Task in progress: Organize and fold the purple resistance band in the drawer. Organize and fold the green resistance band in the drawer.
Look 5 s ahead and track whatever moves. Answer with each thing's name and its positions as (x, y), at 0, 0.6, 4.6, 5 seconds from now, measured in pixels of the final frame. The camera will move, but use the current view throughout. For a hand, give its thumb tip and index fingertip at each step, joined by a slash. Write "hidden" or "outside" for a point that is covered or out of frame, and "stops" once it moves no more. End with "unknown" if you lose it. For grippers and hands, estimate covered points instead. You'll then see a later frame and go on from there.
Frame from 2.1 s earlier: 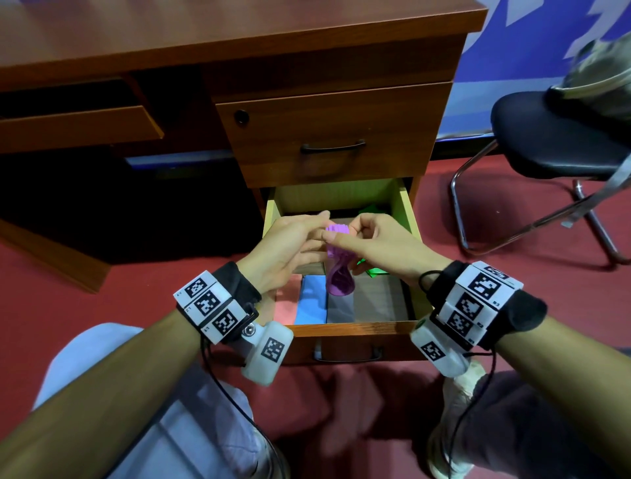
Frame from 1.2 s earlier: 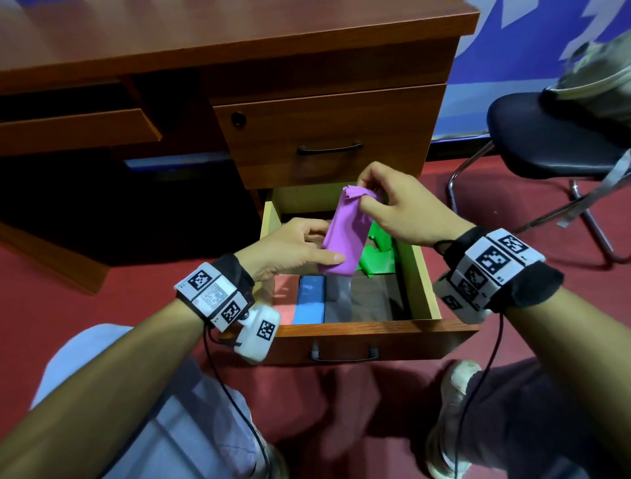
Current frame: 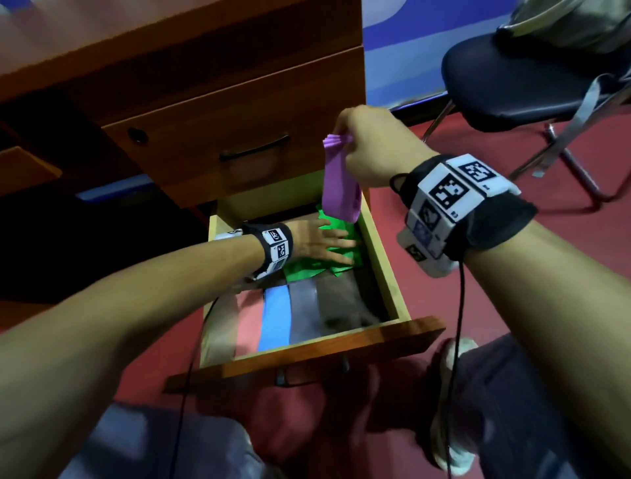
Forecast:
purple resistance band: (340, 180) (332, 183) hidden (325, 303)
left hand: (312, 251)/(349, 261) (273, 231)/(284, 211) (281, 294)/(286, 297) (267, 257)/(265, 258)
right hand: (353, 152)/(337, 141) (335, 154)/(325, 143) unknown

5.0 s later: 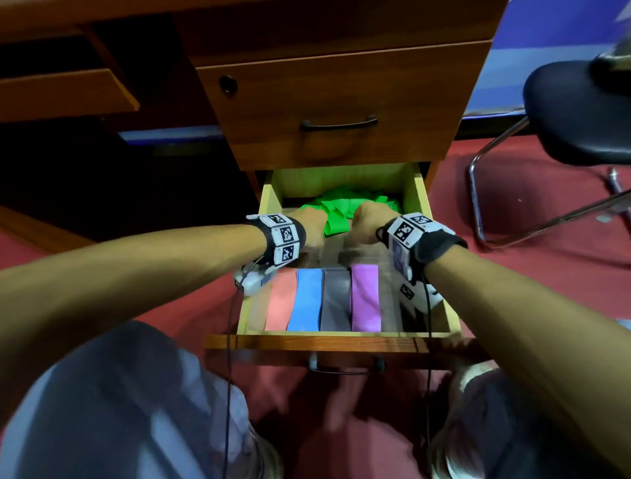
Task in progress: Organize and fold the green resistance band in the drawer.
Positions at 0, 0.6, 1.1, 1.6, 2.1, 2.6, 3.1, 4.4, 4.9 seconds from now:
green resistance band: hidden hidden (341, 195) (323, 192) (332, 195) (353, 208) (347, 204) (294, 168) (264, 175)
left hand: (316, 239)/(314, 239) (331, 220)/(328, 219) (353, 180)/(351, 182) (308, 162)/(308, 167) (314, 159)/(319, 152) (361, 181)/(361, 168) (334, 159)/(333, 157) (260, 103)/(265, 109) (245, 114)/(248, 123)
right hand: (353, 235)/(356, 232) (345, 212)/(351, 214) (341, 206)/(346, 161) (327, 189)/(340, 177) (353, 169)/(353, 181) (389, 142)/(376, 179) (367, 158)/(358, 171) (347, 192)/(348, 200) (318, 237)/(324, 226)

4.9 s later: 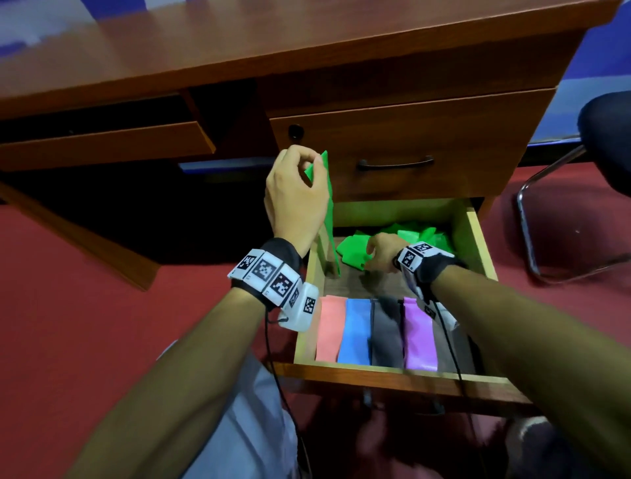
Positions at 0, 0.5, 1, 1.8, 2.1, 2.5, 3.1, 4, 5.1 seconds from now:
green resistance band: (328, 212) (329, 217) (353, 239) (391, 247) (393, 257) (395, 245) (366, 218) (362, 223) (375, 247)
green resistance band: (354, 251) (355, 253) (392, 244) (425, 218) (438, 218) (437, 233) (385, 199) (387, 219) (401, 248)
left hand: (316, 159)/(317, 166) (318, 168)/(320, 173) (349, 180)/(353, 187) (393, 197)/(394, 205) (394, 212)/(395, 219) (391, 193)/(396, 200) (346, 165)/(357, 169) (347, 170)/(359, 173) (375, 196)/(379, 201)
right hand: (369, 268)/(373, 256) (356, 250)/(361, 252) (412, 206)/(411, 219) (438, 157)/(440, 170) (455, 145)/(453, 154) (448, 160)/(432, 173) (408, 190)/(400, 199) (394, 216)/(398, 213) (400, 204)/(396, 206)

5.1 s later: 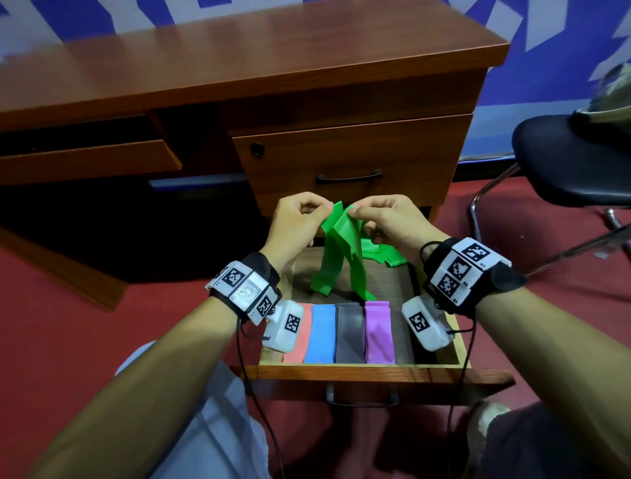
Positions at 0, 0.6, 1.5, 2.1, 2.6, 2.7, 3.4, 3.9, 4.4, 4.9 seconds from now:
green resistance band: (330, 252) (336, 253) (341, 256) (345, 244) (332, 245) (328, 242) (329, 236) (324, 239) (330, 248) (339, 254)
green resistance band: (353, 252) (353, 253) (352, 256) (352, 245) (336, 246) (332, 243) (330, 238) (326, 241) (331, 250) hidden
green resistance band: (391, 256) (391, 256) (391, 256) (391, 256) (391, 256) (391, 256) (386, 243) (379, 253) (355, 235) (348, 239)
left hand: (329, 206)/(332, 210) (336, 212)/(340, 215) (337, 214)/(340, 219) (335, 198)/(338, 198) (326, 196)/(329, 194) (323, 195)/(326, 193) (322, 195)/(327, 194) (316, 195)/(320, 194) (324, 207)/(327, 207) (337, 217)/(340, 214)
right hand: (351, 213)/(347, 215) (351, 214)/(348, 217) (349, 214)/(350, 212) (350, 206)/(351, 202) (372, 217)/(368, 217) (379, 226)/(376, 228) (381, 264)/(393, 244) (379, 240)/(389, 246) (368, 212)/(368, 218) (351, 232)/(366, 212)

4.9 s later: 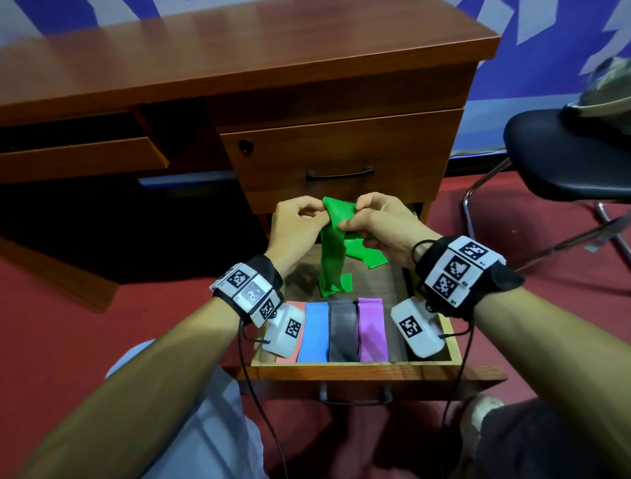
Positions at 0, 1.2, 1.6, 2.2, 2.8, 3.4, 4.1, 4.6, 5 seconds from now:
green resistance band: (330, 252) (331, 249) (330, 250) (327, 252) (331, 258) (336, 258) (335, 257) (337, 255) (354, 231)
green resistance band: (338, 237) (341, 242) (339, 244) (348, 250) (345, 264) (344, 261) (342, 259) (343, 256) (353, 231)
left hand: (328, 215)/(331, 211) (326, 215)/(330, 207) (325, 212)/(329, 207) (321, 214)/(323, 210) (335, 217)/(334, 215) (335, 223)/(334, 220) (334, 219)/(329, 219) (325, 208)/(332, 214) (354, 223)/(339, 204)
right hand: (342, 229)/(357, 209) (340, 221)/(341, 209) (337, 204)/(334, 207) (352, 207)/(348, 218) (342, 213)/(341, 231) (341, 211)/(338, 232) (350, 230)/(327, 236) (344, 214)/(336, 216) (357, 181)/(350, 178)

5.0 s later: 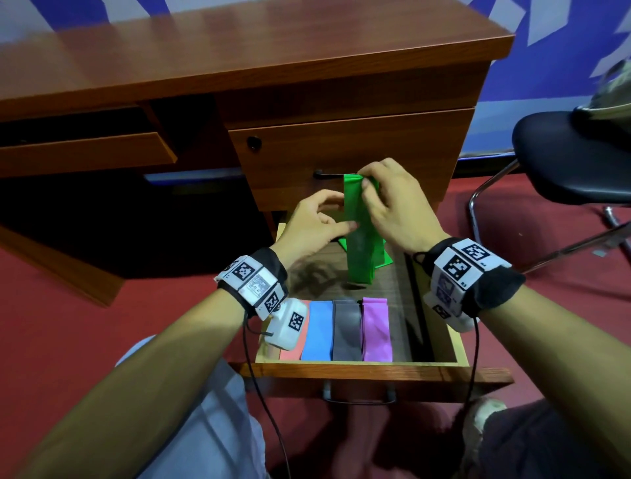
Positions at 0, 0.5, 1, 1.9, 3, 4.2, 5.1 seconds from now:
green resistance band: (361, 230) (349, 233) (367, 234) (347, 240) (333, 238) (331, 239) (322, 241)
green resistance band: (383, 258) (383, 258) (383, 258) (383, 258) (362, 239) (361, 239) (371, 245)
left hand: (361, 222)/(346, 203) (362, 227)/(353, 212) (347, 187)/(348, 182) (329, 194)/(332, 195) (326, 203)/(329, 204) (322, 206)/(325, 207) (312, 206)/(314, 205)
right hand: (365, 180)/(358, 177) (361, 176)/(358, 160) (361, 188)/(357, 185) (348, 199)/(350, 188) (379, 256)/(372, 252) (374, 256)/(364, 253) (373, 193)/(369, 193)

